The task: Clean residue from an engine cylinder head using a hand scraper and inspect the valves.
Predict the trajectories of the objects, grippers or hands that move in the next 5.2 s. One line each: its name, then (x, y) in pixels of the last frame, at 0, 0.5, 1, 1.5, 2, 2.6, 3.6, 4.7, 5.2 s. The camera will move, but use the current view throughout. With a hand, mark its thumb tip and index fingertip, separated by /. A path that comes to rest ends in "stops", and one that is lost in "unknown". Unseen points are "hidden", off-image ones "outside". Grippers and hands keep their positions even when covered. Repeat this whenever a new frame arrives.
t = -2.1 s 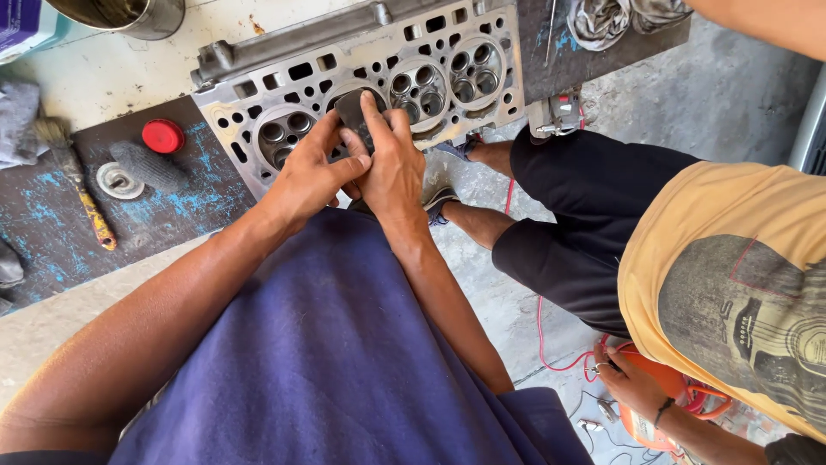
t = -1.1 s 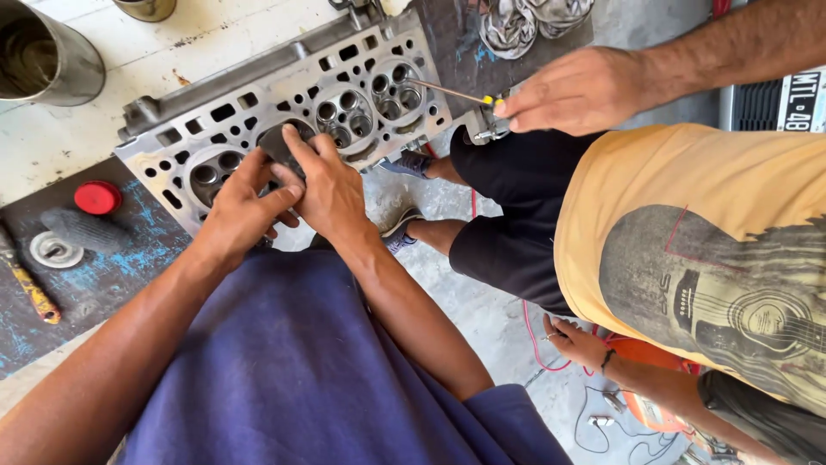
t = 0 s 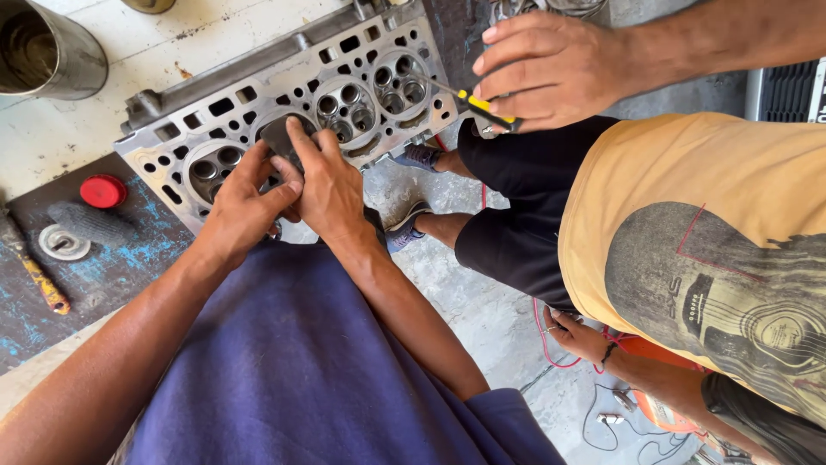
wooden-handled metal scraper: (290, 152) (289, 155) (290, 154) (287, 165) (298, 182) (335, 166) (325, 153) (409, 225) (482, 278)
left hand: (297, 187)/(277, 144) (295, 188)/(282, 150) (296, 191)/(280, 149) (297, 191)/(283, 150) (275, 196)/(264, 165) (262, 218)/(259, 194) (256, 205)/(256, 185) (282, 221)/(258, 165) (294, 220)/(277, 183)
right hand: (274, 160)/(291, 118) (274, 164)/(291, 120) (274, 164)/(290, 122) (275, 172)/(279, 129) (285, 165)/(281, 139) (281, 172)/(280, 154) (280, 160)/(263, 152) (400, 235)/(389, 224) (480, 279)/(472, 270)

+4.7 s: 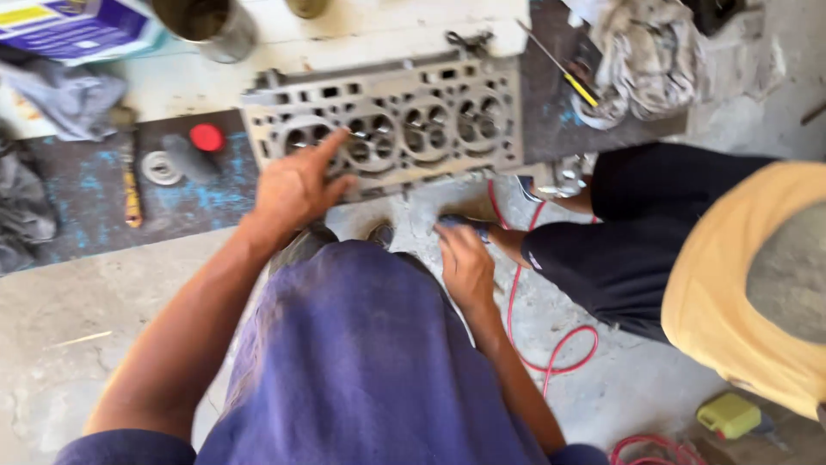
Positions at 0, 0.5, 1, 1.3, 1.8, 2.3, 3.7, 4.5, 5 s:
wooden-handled metal scraper: (452, 232) (503, 314) (502, 225) (439, 165) (424, 143) (429, 165) (413, 151) (429, 131) (426, 132)
left hand: (346, 188)/(344, 136) (355, 193)/(353, 157) (354, 182)/(354, 161) (349, 180)/(351, 156) (348, 173)/(351, 153) (348, 163)/(350, 147) (344, 173)/(353, 155) stops
right hand: (441, 239)/(434, 226) (501, 314)/(496, 304) (494, 223)/(495, 215) (436, 144)/(432, 144) (419, 129)/(416, 131) (427, 132)/(448, 111) (413, 110)/(432, 114) (420, 118)/(433, 116) (415, 110)/(434, 110)

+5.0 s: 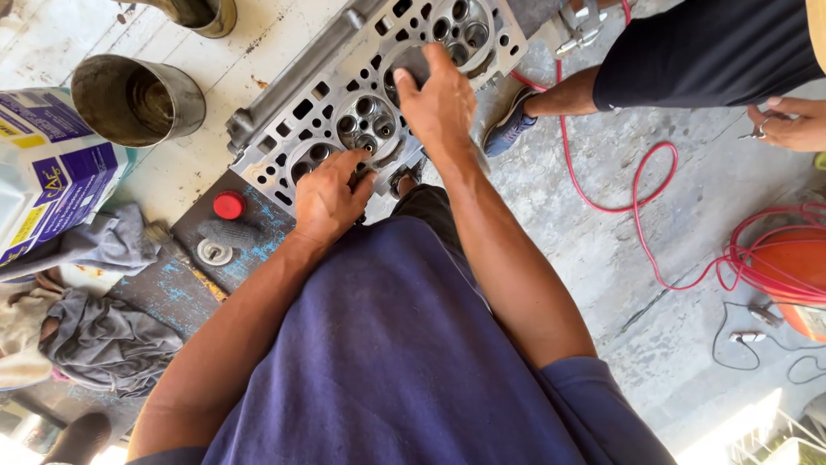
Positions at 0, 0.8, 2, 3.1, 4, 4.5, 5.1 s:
wooden-handled metal scraper: (423, 88) (415, 90) (446, 93) (449, 106) (458, 145) (481, 154) (530, 135)
left hand: (370, 176)/(366, 156) (371, 176)/(367, 156) (371, 177)/(368, 156) (375, 179)/(372, 163) (424, 156)/(415, 143) (493, 139)/(468, 114) (517, 158)/(496, 123)
right hand: (400, 73)/(418, 60) (391, 84)/(412, 61) (399, 93)/(417, 89) (400, 97)/(417, 98) (435, 73)/(446, 49) (482, 96)/(443, 98) (477, 166)/(466, 145)

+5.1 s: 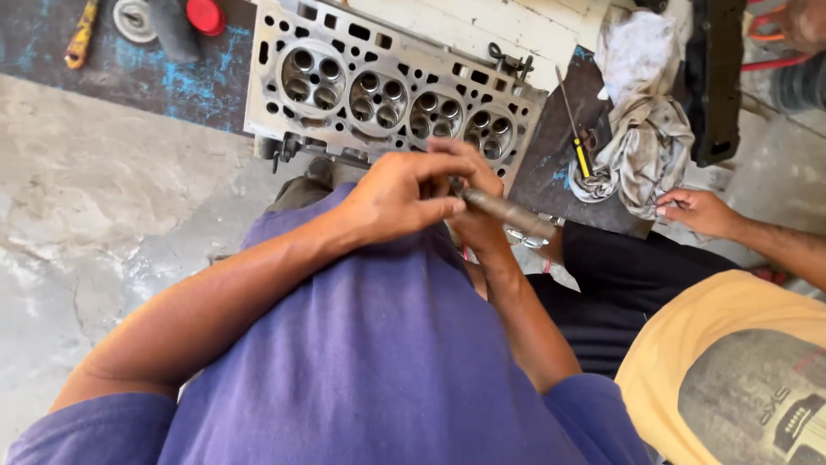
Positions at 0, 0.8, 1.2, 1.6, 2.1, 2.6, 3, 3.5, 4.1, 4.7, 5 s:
wooden-handled metal scraper: (480, 200) (469, 64) (470, 69) (459, 77) (472, 83) (462, 86) (470, 80) (475, 88) (456, 85) (472, 88) (462, 81)
left hand: (461, 199)/(474, 163) (428, 184)/(423, 135) (444, 178)/(430, 129) (447, 178)/(433, 132) stops
right hand: (428, 181)/(435, 165) (442, 83)/(449, 90) (444, 85)/(449, 90) (433, 97)/(444, 103) (432, 104)/(448, 109) (436, 107)/(442, 114) (437, 105)/(439, 109) (439, 108)/(439, 103) (433, 106)/(457, 120) (437, 105)/(440, 101) (435, 104)/(442, 108)

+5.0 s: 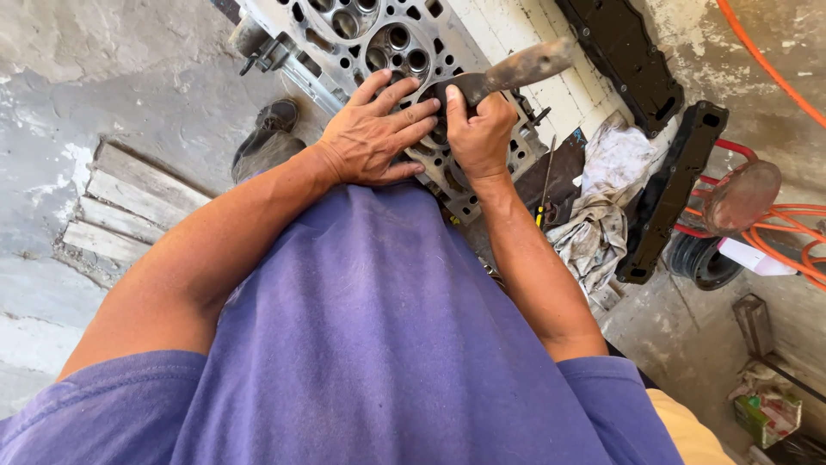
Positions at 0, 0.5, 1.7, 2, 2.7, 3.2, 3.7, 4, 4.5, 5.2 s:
wooden-handled metal scraper: (489, 80) (497, 91) (493, 82) (499, 78) (491, 80) (520, 120) (508, 124) (496, 119) (499, 136) (480, 132)
left hand: (424, 172)/(433, 121) (424, 175)/(434, 120) (423, 175)/(433, 121) (424, 174)/(435, 121) (423, 175)/(433, 123) (421, 173)/(431, 125) (424, 171)/(433, 120) (425, 169)/(433, 121) (414, 170)/(430, 122) (402, 162)/(424, 117)
right hand: (453, 86)/(457, 96) (456, 90)/(455, 91) (453, 90)/(457, 99) (457, 87)/(461, 101) (453, 92)/(456, 103) (471, 102)/(474, 111) (468, 99)/(476, 112) (461, 94)/(470, 109) (459, 102)/(469, 92) (453, 96)/(459, 85)

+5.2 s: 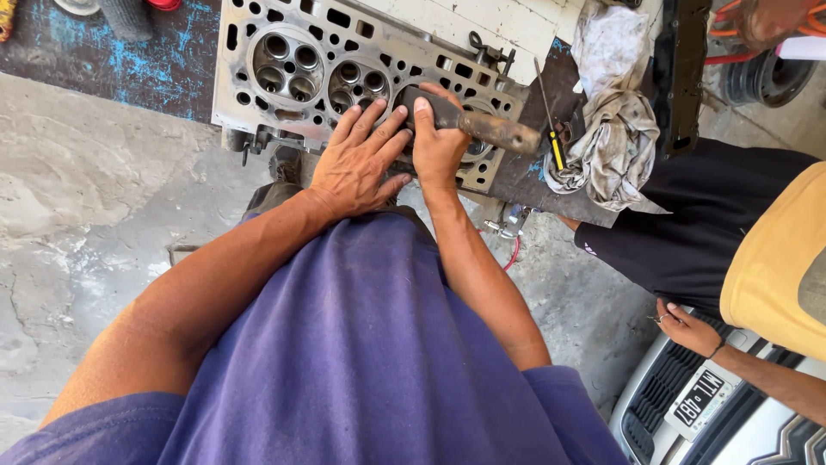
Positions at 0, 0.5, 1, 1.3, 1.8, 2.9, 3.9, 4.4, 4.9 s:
wooden-handled metal scraper: (462, 120) (462, 124) (460, 108) (458, 113) (454, 115) (452, 116) (455, 111) (481, 131) (466, 125)
right hand: (424, 102)/(424, 90) (425, 103)/(425, 93) (421, 104)/(418, 93) (415, 106)/(412, 97) (415, 106)/(412, 98) (417, 105)/(415, 93) (418, 104)/(414, 95) (441, 104)/(439, 93) (432, 103)/(431, 92)

